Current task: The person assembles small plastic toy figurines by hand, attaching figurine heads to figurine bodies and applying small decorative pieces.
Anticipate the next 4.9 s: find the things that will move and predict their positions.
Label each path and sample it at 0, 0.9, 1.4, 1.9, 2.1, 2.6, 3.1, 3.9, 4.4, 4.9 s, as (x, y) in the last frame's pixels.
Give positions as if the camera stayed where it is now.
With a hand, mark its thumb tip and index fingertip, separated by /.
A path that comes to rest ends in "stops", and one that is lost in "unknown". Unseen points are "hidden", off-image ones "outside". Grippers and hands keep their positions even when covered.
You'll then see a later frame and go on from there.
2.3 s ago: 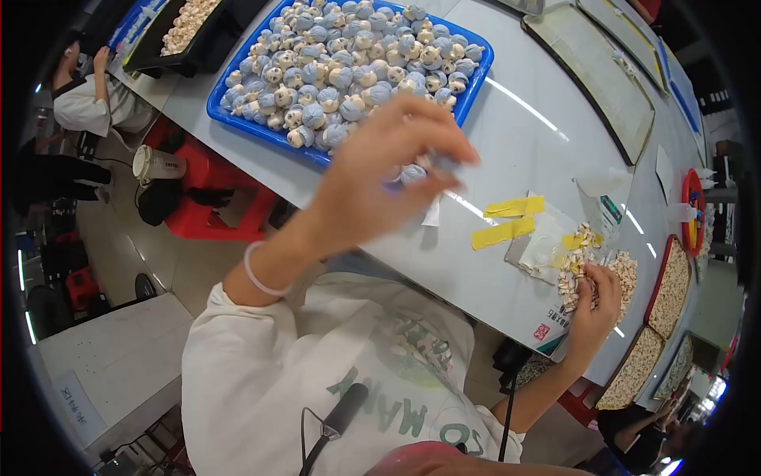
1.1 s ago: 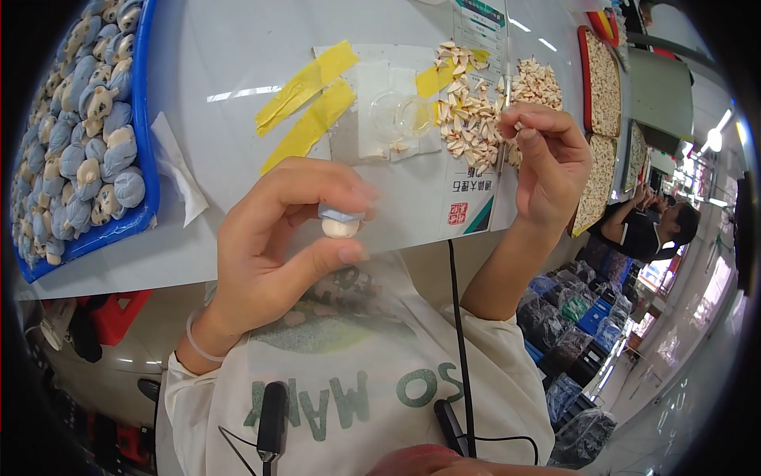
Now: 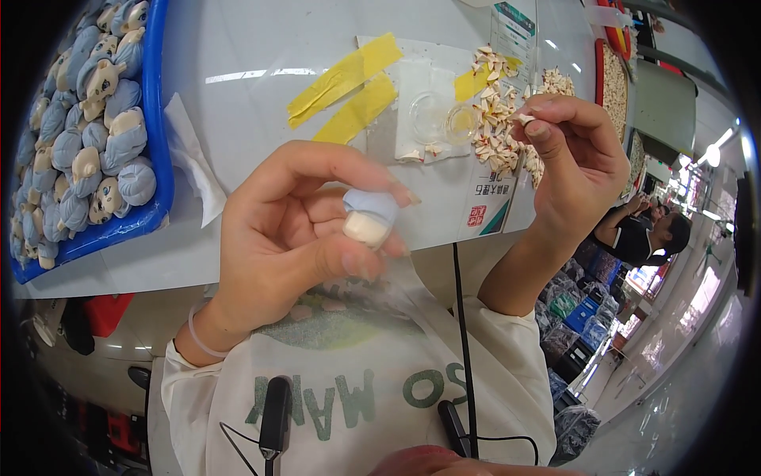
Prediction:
blue-haired figurine head: (370, 218) (365, 216) (374, 220) (377, 216) (371, 212) (371, 197) (397, 206) (383, 210) (282, 299) (324, 256)
small cream ear piece: (526, 119) (469, 138) (406, 219) (411, 221) (406, 217) (403, 200) hidden hidden hidden hidden
small cream ear piece: hidden hidden hidden hidden (515, 132) (533, 131) hidden hidden hidden (525, 147)
left hand: (366, 263)/(364, 172) (355, 256)/(359, 153) (376, 280)/(352, 184) (374, 261)/(373, 175) (369, 261)/(363, 165) (372, 236)/(361, 152) (400, 239)/(411, 181) (383, 235)/(394, 173) (289, 334)/(285, 256) (324, 281)/(339, 223)
right hand: (530, 119)/(542, 107) (476, 136)/(494, 124) (383, 240)/(420, 222) (549, 151)/(561, 135) (523, 143)/(524, 123) (534, 138)/(544, 131) (544, 141)/(552, 130) (546, 151)/(551, 146) (541, 154)/(545, 148) (532, 152)/(543, 145)

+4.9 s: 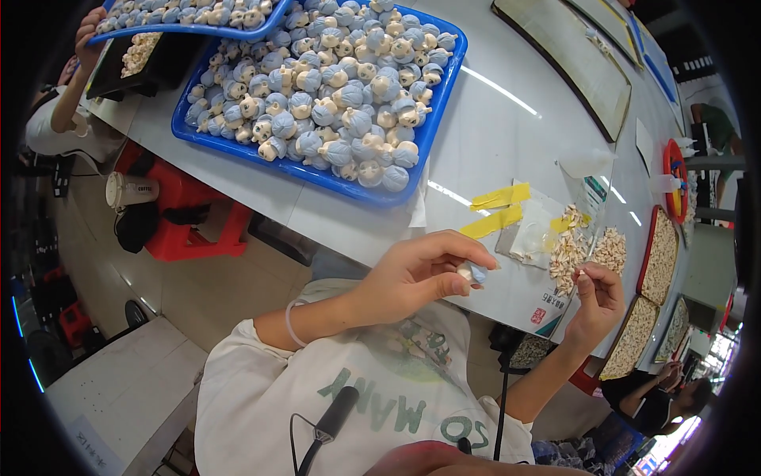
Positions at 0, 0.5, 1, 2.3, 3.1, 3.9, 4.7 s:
blue-haired figurine head: (472, 273) (495, 275) (486, 279) (492, 267) (492, 278) (519, 206) hidden
partly filled blue tray of heads: (190, 12) (190, 12) (190, 12) (190, 12) (190, 12) (190, 12) (222, 22)
small cream ear piece: (579, 271) (572, 273) (568, 268) (550, 249) (503, 287) hidden hidden
left hand: (466, 285)/(486, 259) (493, 288)/(511, 266) (485, 299)/(503, 276) (484, 289)/(504, 252) (483, 300)/(499, 263) (516, 234)/(533, 200) (145, 79)/(147, 99)
right hand: (582, 274)/(590, 271) (576, 273)/(583, 269) (572, 271)/(579, 267) (559, 253)/(563, 243) (494, 292)/(516, 282) (534, 301)/(549, 299) (538, 313)/(549, 311)

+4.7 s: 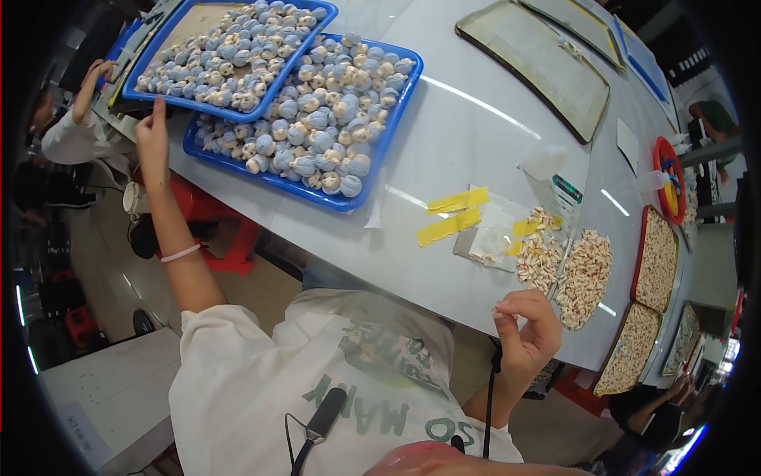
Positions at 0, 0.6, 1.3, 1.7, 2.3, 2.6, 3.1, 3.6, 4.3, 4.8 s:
partly filled blue tray of heads: (226, 57) (234, 47) outside (352, 2) (349, 17) stops
left hand: (163, 102)/(165, 119) (173, 83)/(175, 83) outside (312, 13)/(313, 20) (310, 91)/(319, 69) (300, 163)/(300, 110) (325, 104)/(324, 72) (280, 94)/(273, 74) (304, 121)/(291, 91) (286, 113)/(280, 87)
right hand: (498, 311)/(507, 307) (494, 320)/(500, 315) (494, 325)/(501, 320) (491, 315)/(497, 310) (479, 322)/(485, 315) (477, 321)/(482, 313) outside outside outside/(526, 466) (482, 444)/(483, 448)

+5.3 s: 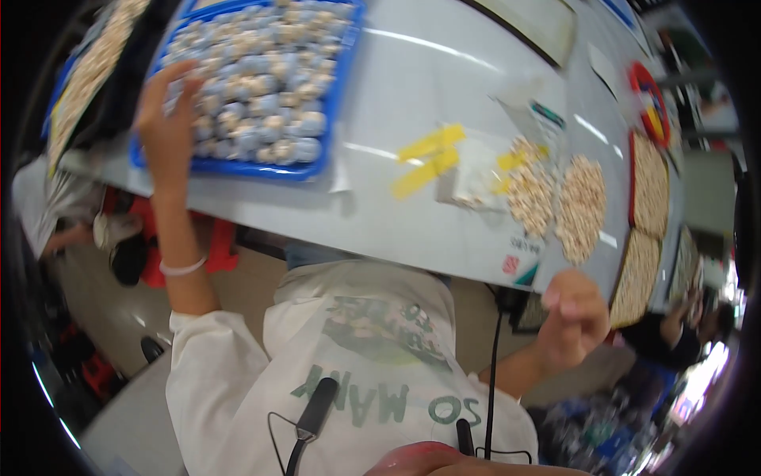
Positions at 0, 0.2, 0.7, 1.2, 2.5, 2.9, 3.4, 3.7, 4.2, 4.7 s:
blue-haired figurine head: (181, 88) (221, 130) (441, 230) (447, 225) (448, 217) (444, 225) (449, 227) (446, 227) (447, 216) (433, 197)
small cream ear piece: hidden hidden hidden (537, 183) (554, 188) (543, 201) (541, 192) (530, 181) (498, 173) (479, 216)
left hand: (184, 80)/(185, 64) (227, 144)/(208, 111) (444, 252)/(459, 222) (443, 245)/(456, 215) (444, 234)/(456, 205) (442, 251)/(452, 210) (447, 253)/(461, 215) (446, 255)/(455, 213) (445, 247)/(456, 201) (430, 204)/(436, 184)
right hand: (565, 322)/(564, 312) (589, 243)/(593, 227) (536, 192)/(542, 182) (545, 186)/(549, 182) (547, 195)/(550, 179) (542, 207)/(549, 192) (540, 196)/(549, 182) (532, 183)/(540, 171) (513, 176)/(512, 162) (480, 214)/(495, 196)

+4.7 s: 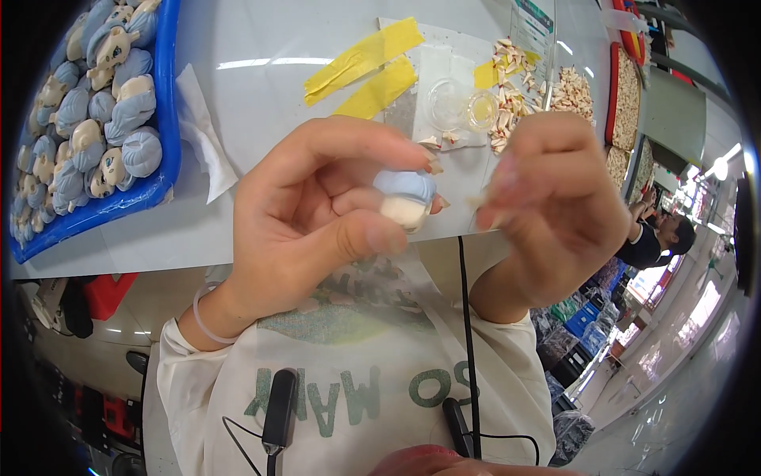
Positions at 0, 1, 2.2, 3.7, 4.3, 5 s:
blue-haired figurine head: (404, 198) (397, 202) (408, 177) (412, 218) (374, 167) (361, 167)
small cream ear piece: (477, 200) (434, 196) hidden hidden (378, 206) (390, 194)
small cream ear piece: hidden hidden (565, 166) (483, 107) (484, 102) (490, 106)
left hand: (411, 242)/(397, 149) (396, 252)/(379, 175) (412, 214)/(418, 151) (417, 262)/(432, 190) (324, 147)/(398, 116) (323, 200)/(381, 101)
right hand: (476, 194)/(506, 168) (541, 117)/(545, 101) (558, 167)/(570, 156) (499, 113)/(510, 96) (502, 112)/(509, 98) (501, 115)/(514, 103)

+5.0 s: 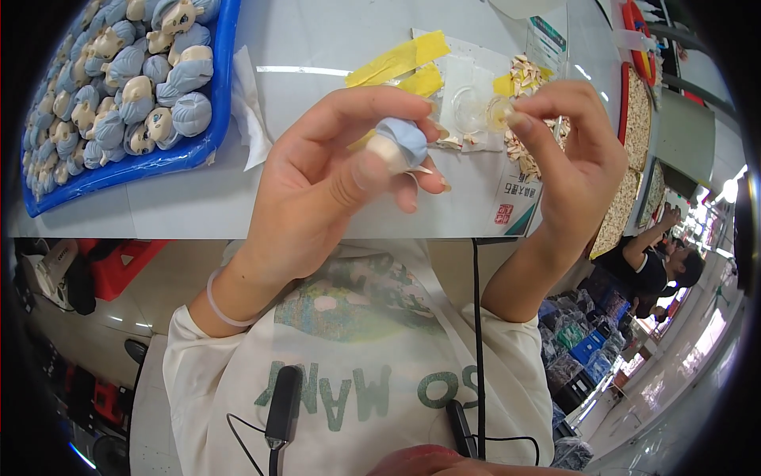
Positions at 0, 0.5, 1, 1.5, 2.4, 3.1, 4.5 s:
blue-haired figurine head: (397, 145) (428, 201) (427, 226) (446, 193) (375, 170) hidden hidden
small cream ear piece: (421, 170) (401, 195) hidden hidden hidden hidden hidden
small cream ear piece: (508, 112) (519, 209) (444, 226) (433, 217) (406, 194) hidden hidden
left hand: (369, 158)/(415, 96) (440, 284)/(428, 167) (429, 219)/(441, 200) (441, 229)/(453, 210) (290, 206)/(375, 107) unknown
right hand: (517, 120)/(528, 109) (518, 218)/(537, 195) (433, 231)/(465, 228) (432, 238)/(465, 224) (476, 219)/(492, 206) (481, 230)/(495, 222) (516, 221)/(527, 213)

